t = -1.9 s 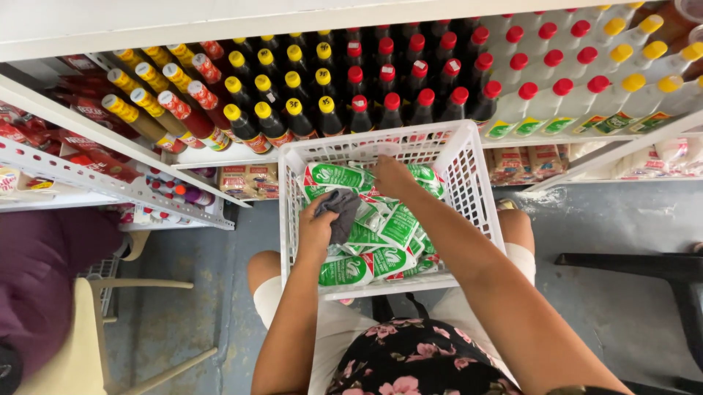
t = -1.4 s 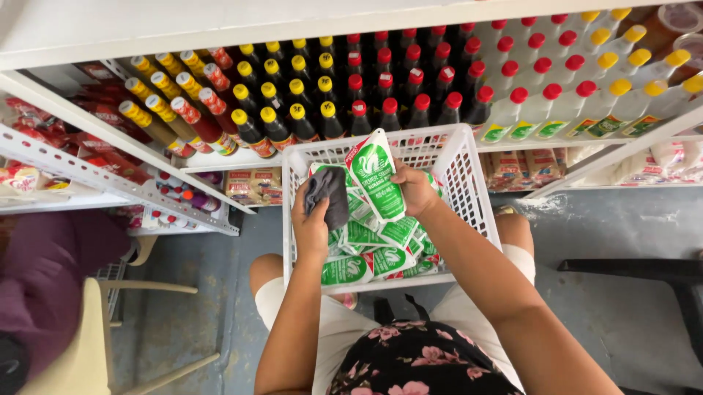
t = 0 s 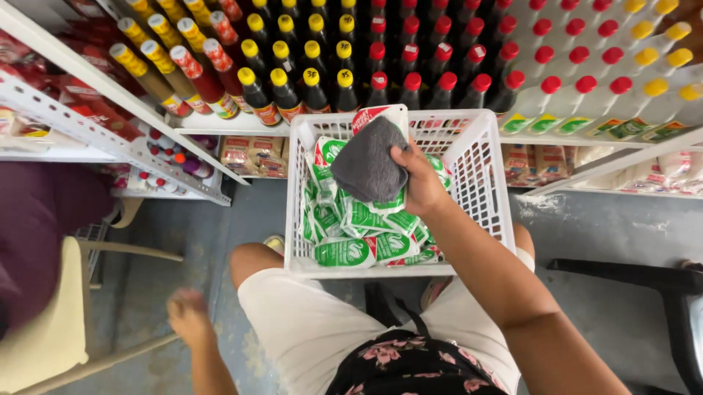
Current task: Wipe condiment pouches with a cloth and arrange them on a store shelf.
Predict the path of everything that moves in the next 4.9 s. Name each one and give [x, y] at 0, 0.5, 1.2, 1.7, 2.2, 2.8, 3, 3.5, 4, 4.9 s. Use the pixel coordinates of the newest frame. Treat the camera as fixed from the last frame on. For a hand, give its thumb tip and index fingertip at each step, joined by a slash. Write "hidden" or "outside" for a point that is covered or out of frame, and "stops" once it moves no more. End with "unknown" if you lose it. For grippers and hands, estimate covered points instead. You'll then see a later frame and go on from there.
gray cloth: [369, 161] [326, 133] [355, 92] [394, 91] [364, 145] [381, 80] [397, 97] outside outside outside
green and white vinegar pouch: [382, 157] [336, 125] [368, 79] [392, 101] [370, 121] [427, 91] [479, 60] outside outside outside
right hand: [396, 151]/[383, 129] [346, 123]/[338, 102] [384, 81]/[361, 56] [460, 110]/[391, 80] [412, 104]/[371, 88] [482, 46]/[457, 6] [548, 12]/outside outside outside outside

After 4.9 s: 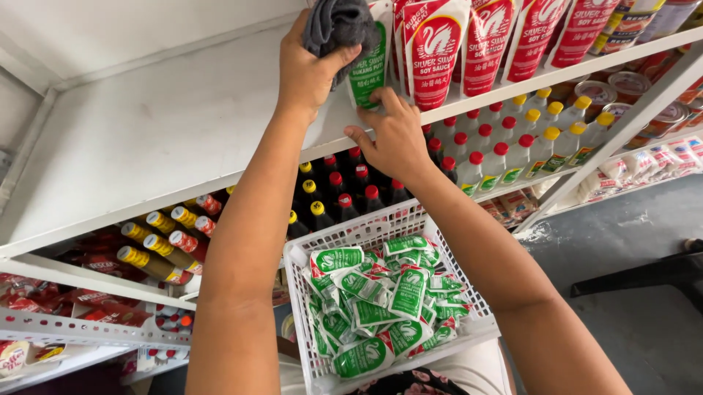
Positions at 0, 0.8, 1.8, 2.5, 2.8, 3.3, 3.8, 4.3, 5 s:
gray cloth: [339, 30] [315, 257] [293, 281] [275, 280] [328, 247] [362, 272] [321, 253] [348, 281] [345, 144]
green and white vinegar pouch: [369, 57] hidden hidden hidden hidden hidden hidden [367, 114] hidden
green and white vinegar pouch: [336, 260] [336, 260] [338, 267] [346, 262] [344, 278] [351, 245] [374, 257] [392, 222] [347, 96]
left hand: [358, 49]/[342, 25] [318, 267]/[314, 257] [295, 284]/[282, 281] [278, 287]/[256, 271] [320, 268]/[328, 242] [360, 293]/[374, 277] [329, 266]/[313, 244] [348, 285]/[345, 264] [341, 148]/[352, 121]
right hand: [347, 134]/[361, 115] [373, 262]/[368, 252] [353, 271]/[355, 261] [367, 274]/[342, 260] [359, 284]/[344, 252] [376, 252]/[357, 225] [390, 238]/[352, 235] [414, 204]/[398, 209] [377, 69]/[376, 86]

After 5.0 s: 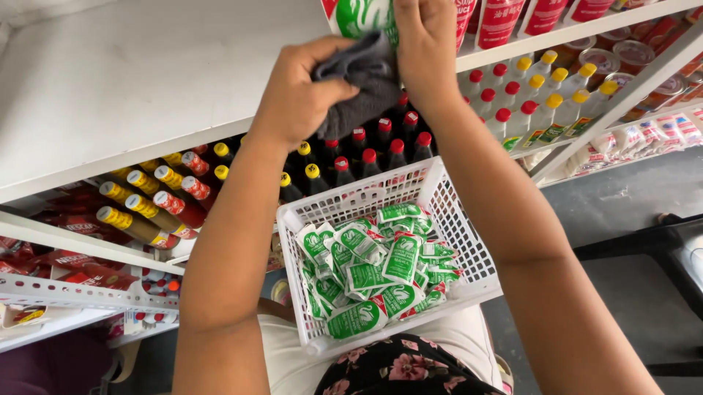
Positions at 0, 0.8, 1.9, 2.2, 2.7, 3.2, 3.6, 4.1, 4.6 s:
gray cloth: [358, 84] [366, 57] [324, 228] [317, 229] [304, 196] [345, 204] [314, 211] [390, 203] [378, 183]
green and white vinegar pouch: [362, 22] [387, 62] stops
green and white vinegar pouch: [360, 244] [360, 244] [360, 244] [351, 230] [349, 208] [345, 181] [369, 187] [396, 188] [390, 214]
left hand: [354, 89]/[368, 55] [365, 58]/[378, 30] [323, 232]/[316, 217] [316, 231]/[308, 217] [305, 210]/[298, 186] [344, 227]/[356, 207] [317, 228]/[322, 203] [377, 225]/[396, 201] [370, 211]/[389, 181]
right hand: outside/[398, 13] [406, 47]/[398, 46] [349, 258]/[355, 224] [356, 250]/[353, 225] [367, 206]/[347, 208] [386, 169]/[343, 167] [391, 162]/[360, 175] [377, 170]/[355, 157] [378, 169]/[340, 166]

